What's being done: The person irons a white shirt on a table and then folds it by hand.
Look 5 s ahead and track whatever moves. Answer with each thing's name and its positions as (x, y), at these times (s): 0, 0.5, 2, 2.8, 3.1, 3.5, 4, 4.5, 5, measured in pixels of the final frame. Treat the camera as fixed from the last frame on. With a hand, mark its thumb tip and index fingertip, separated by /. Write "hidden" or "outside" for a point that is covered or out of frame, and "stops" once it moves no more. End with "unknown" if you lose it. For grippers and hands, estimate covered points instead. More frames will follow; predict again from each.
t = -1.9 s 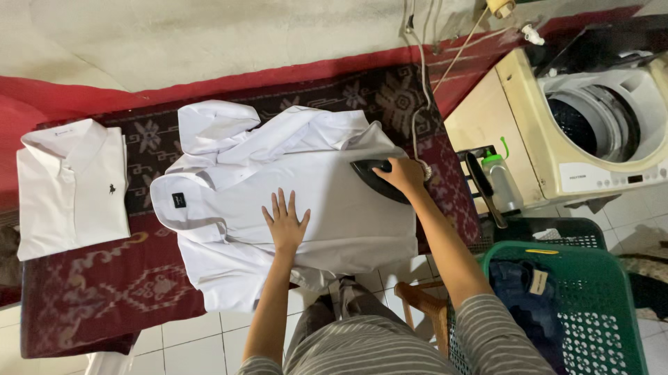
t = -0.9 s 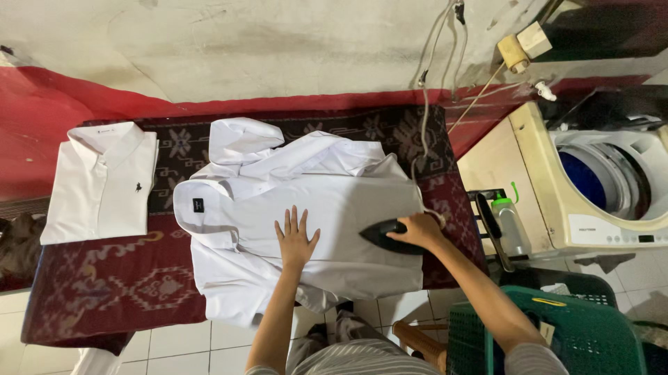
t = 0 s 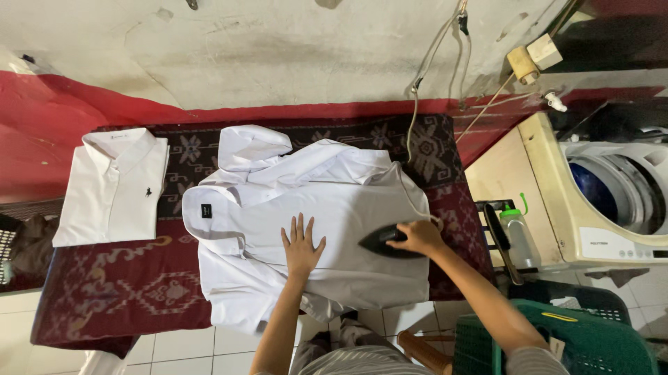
black clothes iron: (392, 241) (402, 221) (381, 225) (390, 258) (396, 250) (399, 264) (396, 264) (384, 233) (366, 233)
left hand: (324, 239)/(311, 217) (319, 237)/(311, 218) (318, 248)/(308, 227) (320, 252)/(311, 229) (326, 259)/(325, 245) (347, 292)/(352, 290) (333, 296)/(337, 285) (304, 267)/(302, 252) (279, 260)/(275, 239)
right hand: (389, 242)/(404, 232) (397, 222)/(409, 213) (371, 218)/(384, 207) (384, 263)/(395, 248) (391, 252)/(405, 237) (398, 268)/(410, 254) (392, 267)/(401, 249) (374, 225)/(392, 218) (356, 230)/(374, 221)

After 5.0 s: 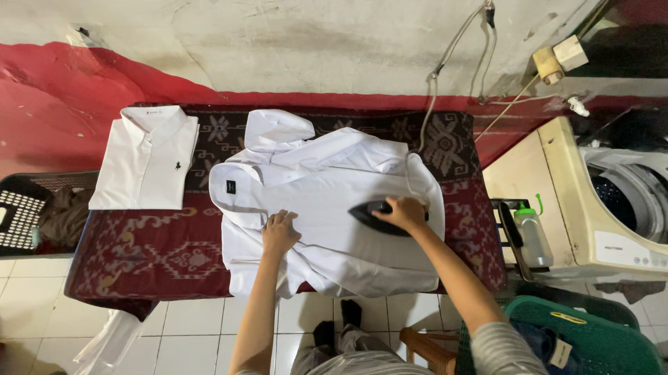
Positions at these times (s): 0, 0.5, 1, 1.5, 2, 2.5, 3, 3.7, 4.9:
black clothes iron: (383, 217) (381, 241) (386, 194) (371, 227) (368, 208) (361, 200) (373, 247) (375, 262) (354, 251)
white shirt with black collar label: (327, 206) (325, 207) (329, 203) (327, 205) (325, 206) (325, 206) (323, 204) (321, 216) (320, 218)
left hand: (297, 237)/(294, 216) (293, 239)/(290, 215) (296, 240)/(291, 215) (294, 240)/(288, 215) (293, 240)/(288, 216) (293, 241)/(288, 216) (295, 229)/(289, 213) (309, 286)/(314, 272) (292, 296)/(287, 277)
right hand: (373, 213)/(391, 206) (374, 240)/(389, 230) (376, 194)/(391, 186) (364, 231)/(379, 219) (358, 208)/(370, 198) (350, 198)/(364, 189) (360, 268)/(373, 253) (367, 274)/(383, 260) (342, 249)/(360, 241)

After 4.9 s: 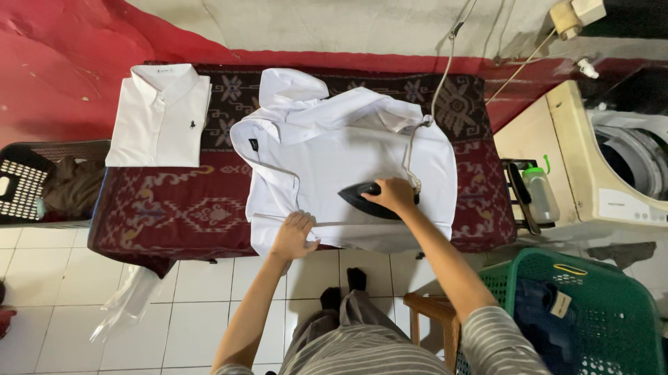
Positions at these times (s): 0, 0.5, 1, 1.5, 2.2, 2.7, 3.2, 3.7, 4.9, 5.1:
black clothes iron: (375, 199) (356, 208) (353, 207) (370, 193) (336, 179) (386, 174) (333, 164) (388, 161) (375, 162) (348, 157)
left hand: (318, 240)/(312, 222) (291, 218)/(289, 211) (288, 200)/(284, 199) (293, 193)/(280, 196) (284, 188)/(283, 189) (280, 192)/(241, 174) (279, 193)/(239, 176) (278, 192)/(239, 174) (285, 172)/(252, 183) (296, 176)/(280, 175)
right hand: (363, 198)/(380, 190) (345, 222)/(356, 206) (335, 212)/(353, 208) (361, 190)/(377, 187) (322, 173)/(337, 171) (377, 163)/(390, 161) (318, 157)/(333, 156) (379, 147)/(394, 150) (364, 145)/(379, 152) (335, 144)/(350, 147)

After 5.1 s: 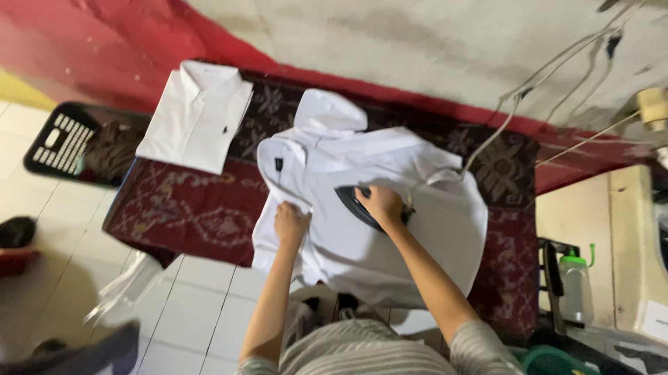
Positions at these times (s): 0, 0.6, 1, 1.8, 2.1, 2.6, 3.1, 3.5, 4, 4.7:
black clothes iron: (367, 206) (323, 202) (337, 224) (349, 214) (321, 208) (325, 209) (331, 229) (301, 215) (332, 235) (333, 245)
left hand: (310, 212)/(294, 207) (255, 218)/(250, 216) (254, 224)/(250, 225) (259, 206)/(252, 206) (249, 202)/(249, 208) (246, 203)/(241, 209) (246, 202)/(242, 209) (245, 203)/(241, 209) (239, 203)/(239, 210) (242, 223)/(239, 227)
right hand: (356, 190)/(373, 195) (308, 191)/(326, 192) (326, 213)/(344, 215) (335, 208)/(354, 207) (304, 204)/(323, 201) (308, 204)/(328, 202) (318, 229)/(336, 225) (284, 214)/(303, 210) (315, 240)/(335, 235) (308, 253)/(327, 248)

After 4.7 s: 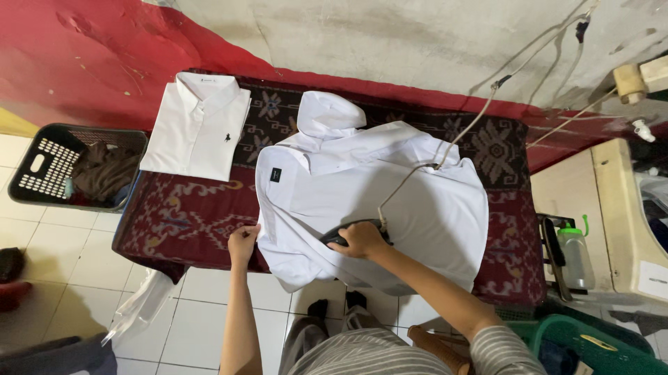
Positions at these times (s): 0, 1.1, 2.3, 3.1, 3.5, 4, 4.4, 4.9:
black clothes iron: (353, 236) (355, 235) (308, 210) (310, 202) (303, 181) (320, 188) (304, 180) (310, 186)
left hand: (259, 225)/(256, 229) (255, 230)/(252, 236) (272, 252)/(274, 256) (260, 241)/(262, 243) (256, 206)/(259, 214) (261, 198)/(258, 202) (258, 195)/(262, 196) (262, 189)/(263, 193)
right hand: (330, 246)/(347, 240) (334, 247)/(352, 239) (283, 216)/(297, 209) (293, 203)/(309, 197) (287, 174)/(303, 171) (306, 187)/(324, 182) (289, 175)/(306, 173) (292, 180)/(311, 178)

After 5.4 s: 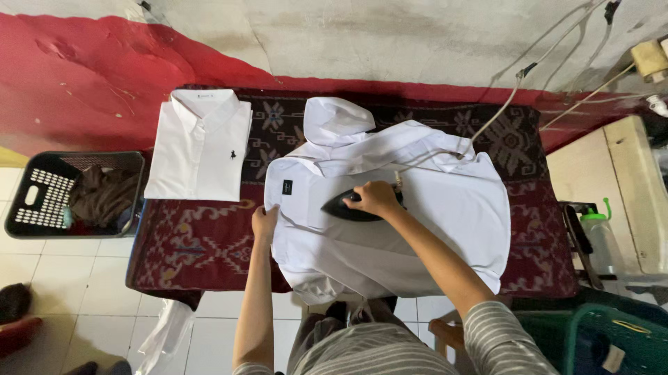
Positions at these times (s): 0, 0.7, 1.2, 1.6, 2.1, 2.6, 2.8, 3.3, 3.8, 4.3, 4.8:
black clothes iron: (357, 204) (374, 195) (497, 201) (465, 203) (465, 197) (545, 171) (539, 152) (529, 152) (521, 144) stops
left hand: (277, 205)/(272, 207) (278, 204)/(268, 207) (354, 205)/(346, 196) (384, 198)/(379, 192) (381, 196)/(376, 191) (418, 191)/(416, 188) (426, 190)/(425, 187) (425, 194)/(424, 190) (369, 220)/(363, 218) (324, 269)/(319, 238) (333, 301)/(340, 268)
right hand: (345, 199)/(363, 194) (361, 191)/(376, 187) (504, 192)/(511, 193) (454, 196)/(468, 193) (453, 190)/(467, 190) (577, 155)/(566, 168) (574, 147)/(561, 149) (562, 153)/(543, 151) (452, 219)/(453, 214) (400, 300)/(399, 271) (415, 275)/(417, 273)

